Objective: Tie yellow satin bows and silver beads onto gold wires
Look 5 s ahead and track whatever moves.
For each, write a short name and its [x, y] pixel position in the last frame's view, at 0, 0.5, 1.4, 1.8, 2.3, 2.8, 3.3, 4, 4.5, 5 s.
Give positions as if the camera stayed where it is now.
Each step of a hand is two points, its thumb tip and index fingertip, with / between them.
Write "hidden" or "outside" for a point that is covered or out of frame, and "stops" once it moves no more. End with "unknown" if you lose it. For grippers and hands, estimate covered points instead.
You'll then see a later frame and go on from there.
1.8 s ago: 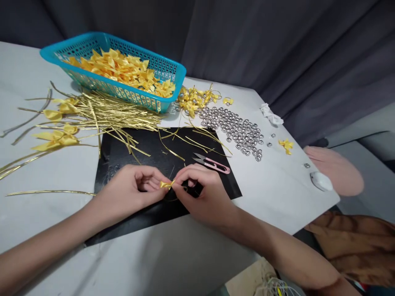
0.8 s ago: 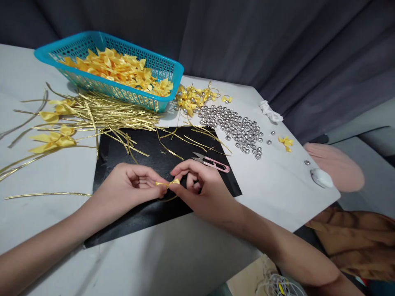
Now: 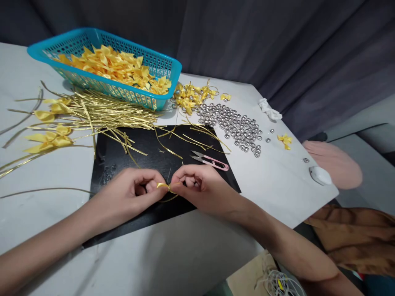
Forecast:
yellow satin bow with gold wire and silver bead: [164, 187] [169, 191] [167, 181] [164, 174] [164, 173] [165, 173] [166, 172] [166, 173] [165, 173] [164, 170]
left hand: [171, 190]/[161, 200] [167, 190]/[159, 199] [166, 183]/[159, 191] [163, 176]/[157, 187] [161, 174]/[156, 186] [164, 177]/[157, 189] [163, 176]/[158, 188] [166, 176]/[159, 191] [166, 174]/[161, 190] [163, 174]/[154, 191]
right hand: [171, 188]/[176, 191] [171, 180]/[177, 197] [173, 223]/[163, 227] [172, 210]/[160, 212] [173, 203]/[162, 205] [171, 183]/[168, 185] [177, 183]/[172, 184] [162, 187]/[164, 192] [169, 181]/[168, 183] [167, 182]/[159, 196]

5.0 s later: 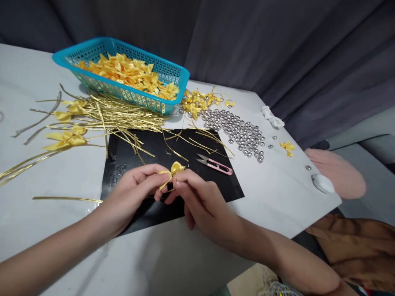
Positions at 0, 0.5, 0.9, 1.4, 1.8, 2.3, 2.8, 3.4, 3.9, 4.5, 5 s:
yellow satin bow with gold wire and silver bead: [174, 171] [174, 170] [175, 171] [175, 172] [177, 174] [177, 172] [173, 164] stops
left hand: [173, 175]/[163, 190] [174, 173]/[161, 191] [173, 172]/[158, 194] [171, 177]/[160, 190] [173, 174]/[161, 189] [173, 177]/[165, 185] [170, 170]/[155, 184] [166, 168]/[158, 181] [168, 167]/[159, 180] [169, 169]/[159, 182] [166, 169]/[160, 175]
right hand: [178, 182]/[168, 195] [177, 180]/[178, 189] [181, 176]/[181, 187] [182, 181]/[181, 195] [174, 183]/[184, 194] [179, 176]/[188, 194] [180, 166]/[181, 190] [178, 183]/[180, 185] [187, 194]/[178, 189] [180, 185]/[174, 180] [167, 193]/[184, 177]

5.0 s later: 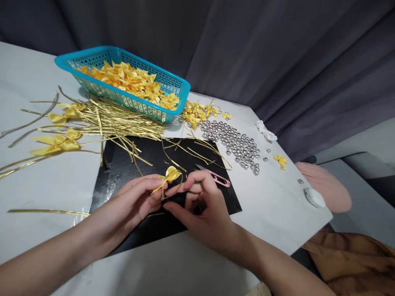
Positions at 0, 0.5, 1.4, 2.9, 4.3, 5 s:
left hand: [164, 180]/[157, 186] [169, 185]/[162, 185] [170, 183]/[159, 195] [170, 188]/[160, 195] [168, 189]/[161, 186] [179, 193]/[170, 198]
right hand: [163, 207]/[183, 189] [169, 212]/[170, 209] [178, 190]/[169, 201] [188, 194]/[175, 186] [162, 198]/[163, 197] [173, 193]/[163, 197]

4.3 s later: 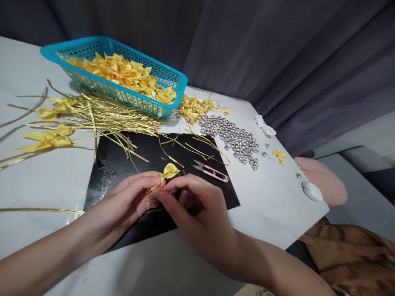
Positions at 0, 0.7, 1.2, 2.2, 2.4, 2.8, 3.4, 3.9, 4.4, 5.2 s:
left hand: [164, 185]/[157, 182] [175, 189]/[167, 194] [167, 180]/[162, 185] [167, 181]/[161, 187] [170, 181]/[164, 185] [168, 183]/[165, 183] [162, 182]/[154, 189] [165, 180]/[158, 185] [174, 181]/[165, 189] [172, 184]/[166, 187]
right hand: [157, 194]/[159, 193] [169, 189]/[159, 193] [182, 181]/[173, 184] [180, 184]/[174, 188] [182, 184]/[173, 184] [186, 189]/[166, 183] [185, 191]/[172, 199] [192, 184]/[185, 185] [173, 189]/[169, 196] [179, 186]/[170, 204]

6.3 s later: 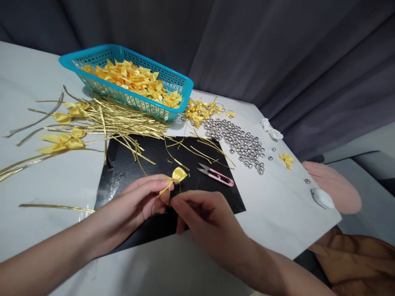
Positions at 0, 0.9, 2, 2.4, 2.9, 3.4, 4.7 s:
left hand: [172, 185]/[167, 183] [179, 182]/[165, 194] [178, 185]/[167, 194] [180, 185]/[169, 203] [179, 188]/[172, 200] [177, 188]/[172, 191] [178, 185]/[166, 194]
right hand: [171, 200]/[166, 215] [187, 195]/[190, 195] [187, 194]/[181, 196] [195, 189]/[192, 193] [181, 201]/[179, 218] [178, 196]/[172, 216] [177, 206]/[191, 224]

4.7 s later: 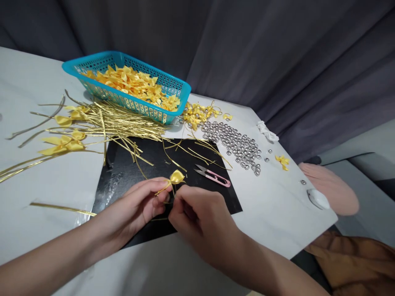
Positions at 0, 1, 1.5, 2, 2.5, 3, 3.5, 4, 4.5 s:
yellow satin bow with gold wire and silver bead: [175, 178] [176, 182] [172, 182] [174, 184] [173, 184] [173, 179] [178, 189] [179, 190] [172, 179]
left hand: [174, 184]/[162, 193] [173, 188]/[169, 190] [170, 189]/[163, 196] [173, 192]/[165, 198] [173, 190]/[164, 198] [173, 186]/[162, 196] [180, 195]/[169, 205] [179, 196]/[171, 208] [171, 188]/[159, 196]
right hand: [173, 205]/[186, 222] [172, 198]/[181, 221] [178, 192]/[174, 200] [175, 216]/[169, 227] [186, 190]/[181, 197] [172, 193]/[176, 207] [178, 194]/[192, 214] [178, 194]/[200, 211] [196, 170]/[191, 188]

